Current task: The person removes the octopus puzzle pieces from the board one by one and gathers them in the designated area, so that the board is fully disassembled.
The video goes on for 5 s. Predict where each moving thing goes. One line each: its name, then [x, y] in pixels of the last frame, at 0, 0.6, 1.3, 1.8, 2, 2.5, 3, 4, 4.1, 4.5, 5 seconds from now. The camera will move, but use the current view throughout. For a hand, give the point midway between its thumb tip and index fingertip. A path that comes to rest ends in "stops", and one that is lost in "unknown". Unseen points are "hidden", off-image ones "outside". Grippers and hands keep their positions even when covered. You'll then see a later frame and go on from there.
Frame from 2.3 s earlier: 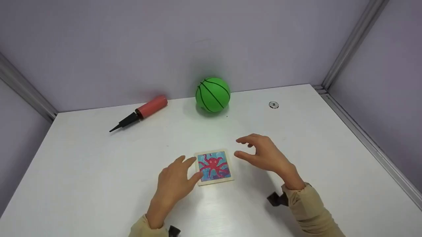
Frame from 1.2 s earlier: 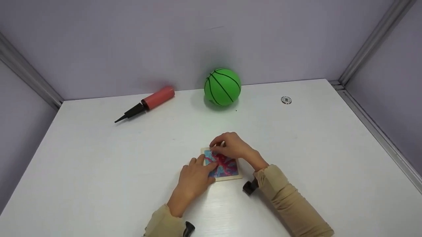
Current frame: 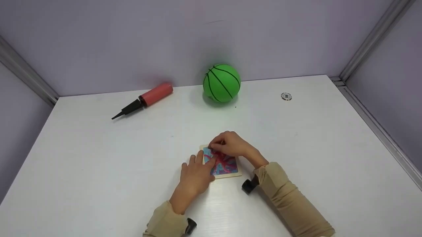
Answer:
blue and red corner puzzle piece: [208, 151] [208, 151] [208, 150] [206, 151] [210, 144] [220, 136] [235, 134] [244, 136] stops
right hand: [211, 146] [211, 144] [210, 144] [208, 147] [212, 141] [223, 132] [238, 130] [246, 132] stops

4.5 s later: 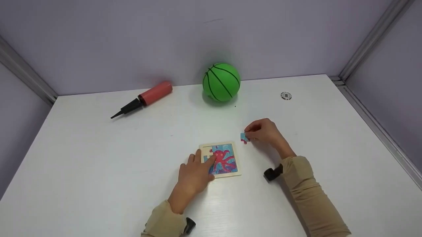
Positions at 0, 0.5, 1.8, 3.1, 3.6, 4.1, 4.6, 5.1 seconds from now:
right hand: [246, 132] [245, 130] [226, 136] [219, 147] stops

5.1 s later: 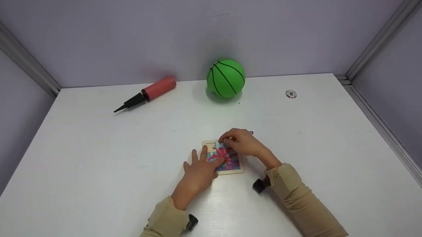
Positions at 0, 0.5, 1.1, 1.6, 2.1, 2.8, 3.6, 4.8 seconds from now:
blue puzzle piece with two tabs: [220, 145] [219, 145] [219, 145] [220, 143] [224, 142] [247, 136] [267, 135] hidden
left hand: [221, 165] [228, 163] [232, 164] [231, 163] [222, 166] unknown
right hand: [222, 140] [222, 141] [222, 141] [223, 140] [228, 139] [249, 134] [270, 131] [258, 130]

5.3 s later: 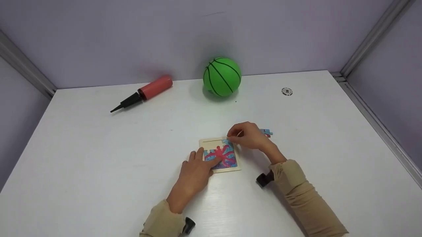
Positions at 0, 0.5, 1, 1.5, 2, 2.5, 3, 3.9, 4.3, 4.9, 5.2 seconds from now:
mostly blue corner puzzle piece: [226, 142] [226, 142] [226, 142] [226, 142] [226, 142] [226, 141] [231, 135] [274, 132] [287, 132] stops
right hand: [229, 137] [229, 139] [229, 140] [228, 140] [228, 138] [226, 140] [230, 134] [275, 130] [287, 129] stops

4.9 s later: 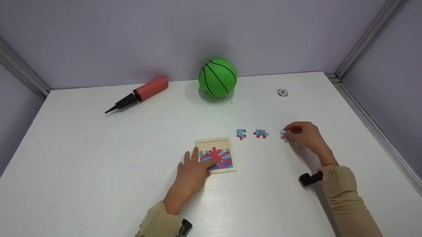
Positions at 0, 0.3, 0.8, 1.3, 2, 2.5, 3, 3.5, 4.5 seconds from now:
tentacle edge puzzle piece: [204, 155] [204, 155] [204, 155] [204, 155] [204, 155] [204, 155] [205, 156] [205, 156] [206, 143]
right hand: [285, 131] [284, 132] [284, 131] [255, 130] [202, 144] [201, 149] [201, 150] [201, 151] [206, 142]

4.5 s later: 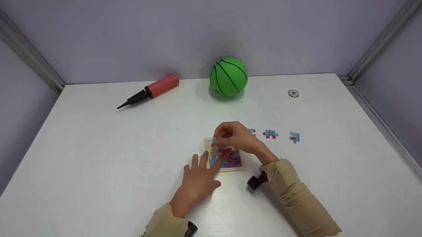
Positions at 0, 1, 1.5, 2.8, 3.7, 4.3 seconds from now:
tentacle edge puzzle piece: [216, 142] [251, 147] [252, 149] [253, 153] stops
right hand: [216, 140] [250, 145] [252, 146] [251, 143] [223, 146] [222, 146]

